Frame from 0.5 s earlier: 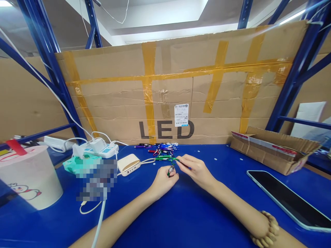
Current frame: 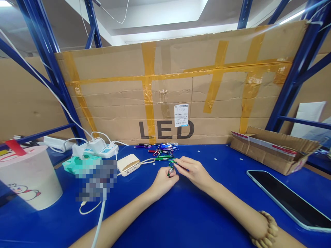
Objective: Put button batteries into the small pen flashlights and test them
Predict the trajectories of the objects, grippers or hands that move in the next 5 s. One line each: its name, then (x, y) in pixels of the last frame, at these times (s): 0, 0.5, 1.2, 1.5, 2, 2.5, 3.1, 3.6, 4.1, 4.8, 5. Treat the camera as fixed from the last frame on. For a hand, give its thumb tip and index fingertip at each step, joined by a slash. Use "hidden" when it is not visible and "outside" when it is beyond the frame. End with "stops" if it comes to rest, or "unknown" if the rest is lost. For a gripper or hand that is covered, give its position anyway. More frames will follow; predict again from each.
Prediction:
pile of colored pen flashlights: (160, 149) (160, 149) (160, 149) (160, 149) (160, 149) (160, 149) (162, 149) (168, 150) (165, 151) stops
left hand: (179, 177)/(169, 177) (178, 172)/(166, 174) (161, 165)/(167, 161) (162, 165)/(166, 163) (159, 160)/(162, 158) (142, 146)/(148, 143) (147, 147)/(144, 145) (168, 152)/(168, 146) (164, 151)/(162, 151) (181, 168)/(180, 171) (171, 154)/(171, 156)
right hand: (178, 166)/(171, 164) (176, 166)/(171, 164) (187, 160)/(181, 157) (185, 165)/(181, 166) (183, 172)/(178, 170) (182, 171)/(176, 169) (182, 171)/(176, 168) (181, 170)/(176, 168) (181, 169)/(176, 168) (183, 171)/(180, 172) (182, 173)/(177, 169)

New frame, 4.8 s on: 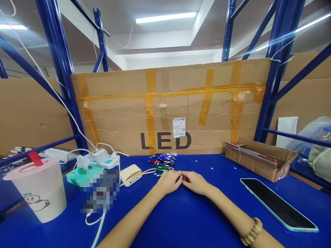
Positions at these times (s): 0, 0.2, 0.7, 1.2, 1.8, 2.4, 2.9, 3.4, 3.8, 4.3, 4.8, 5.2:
left hand: (181, 177)/(180, 180) (171, 164)/(171, 166) (161, 163)/(161, 163) (156, 165)/(159, 160) (159, 164)/(158, 164) (158, 163)/(156, 164) (154, 164)/(158, 163) (175, 177)/(173, 162) (166, 168)/(168, 163) (161, 168)/(160, 164) (162, 168)/(158, 163) (163, 167)/(162, 158)
right hand: (183, 180)/(180, 181) (182, 182)/(177, 178) (182, 182)/(177, 178) (182, 182)/(177, 178) (182, 183)/(176, 178) (181, 182)/(176, 178) (181, 182)/(177, 178) (182, 183)/(176, 179) (181, 183)/(176, 178) (181, 181)/(176, 178) (176, 173)/(174, 161) (166, 167)/(163, 159)

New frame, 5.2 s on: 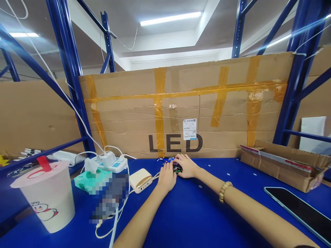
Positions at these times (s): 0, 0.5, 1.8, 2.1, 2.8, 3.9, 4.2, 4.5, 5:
pile of colored pen flashlights: (172, 165) (169, 165) (186, 171) (186, 170) (176, 167) (175, 169) (176, 166) (177, 166) (173, 165)
purple pen flashlight: hidden hidden hidden hidden hidden (200, 187) (200, 180) (203, 163) (183, 160)
left hand: (174, 172)/(173, 162) (174, 170)/(170, 157) (172, 168)/(170, 163) (184, 173)/(181, 163) (187, 176)/(189, 171) (195, 181)/(190, 182) (194, 176)/(190, 183) (177, 168)/(171, 162) (174, 167)/(170, 163)
right hand: (178, 172)/(173, 163) (165, 166)/(161, 161) (190, 162)/(194, 157) unknown

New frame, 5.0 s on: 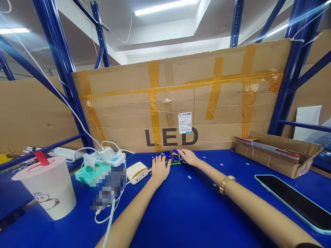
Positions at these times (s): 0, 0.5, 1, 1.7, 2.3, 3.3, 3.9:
purple pen flashlight: (178, 152) (192, 170) (192, 170) (191, 175) stops
left hand: (169, 159)/(166, 156) (187, 167)/(185, 174) (187, 165)/(188, 170) (170, 156)/(176, 160) (172, 157)/(177, 161) (175, 158)/(180, 161) (175, 158)/(179, 161)
right hand: (179, 149)/(180, 157) (190, 174)/(188, 173) (192, 171)/(189, 176) (191, 174)/(183, 173) (189, 173)/(185, 173) (189, 173)/(184, 173) (189, 175)/(184, 174)

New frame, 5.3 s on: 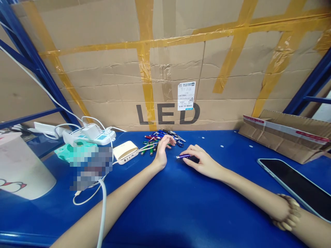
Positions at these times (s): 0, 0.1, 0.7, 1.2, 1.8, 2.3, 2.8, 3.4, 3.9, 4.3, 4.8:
purple pen flashlight: (186, 157) (186, 157) (185, 156) (185, 155) (185, 156) (185, 155) (186, 155) (189, 149) (225, 143) (248, 139) (248, 139)
green pen flashlight: hidden hidden hidden hidden hidden hidden hidden hidden (169, 144) (176, 150) (183, 151)
left hand: (168, 138)/(174, 142) (169, 138)/(174, 142) (169, 138)/(174, 142) (169, 138)/(174, 142) (169, 138)/(174, 142) (169, 138)/(174, 142) (169, 138)/(174, 142) (169, 139)/(174, 142) (171, 142)/(173, 142) (175, 149)/(173, 149) (180, 147)/(182, 148)
right hand: (183, 159)/(179, 157) (183, 159)/(178, 157) (183, 159)/(177, 157) (183, 157)/(178, 155) (183, 158)/(178, 157) (184, 157)/(178, 155) (184, 156)/(178, 155) (189, 148)/(185, 149) (227, 139)/(228, 138) (193, 150)/(188, 145) (215, 136)/(217, 130)

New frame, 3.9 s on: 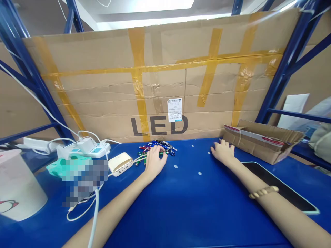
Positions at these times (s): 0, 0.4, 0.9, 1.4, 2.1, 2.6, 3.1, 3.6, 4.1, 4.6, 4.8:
purple pen flashlight: (208, 150) (227, 145) (227, 145) (219, 143) (221, 148) stops
green pen flashlight: (162, 154) (169, 159) (174, 159) (174, 159) (164, 147) (179, 156) (180, 156) (178, 161) (179, 157) (178, 157) (176, 161)
left hand: (164, 152)/(165, 152) (167, 158)/(166, 158) (172, 156)/(173, 157) (171, 156)/(173, 157) (166, 147)/(167, 149) (180, 156)/(181, 155) (175, 154)/(174, 152) (177, 159)/(178, 155) (176, 157)/(178, 154) (167, 150)/(170, 150) (160, 150)/(165, 147)
right hand: (212, 147)/(214, 145) (183, 158)/(179, 154) (201, 144)/(204, 139) (219, 146)/(216, 144) (189, 148)/(186, 145) (178, 159)/(172, 152) (179, 158)/(173, 152) (178, 162)/(173, 164) (179, 158)/(174, 158) (180, 159)/(173, 154) (179, 162)/(171, 159)

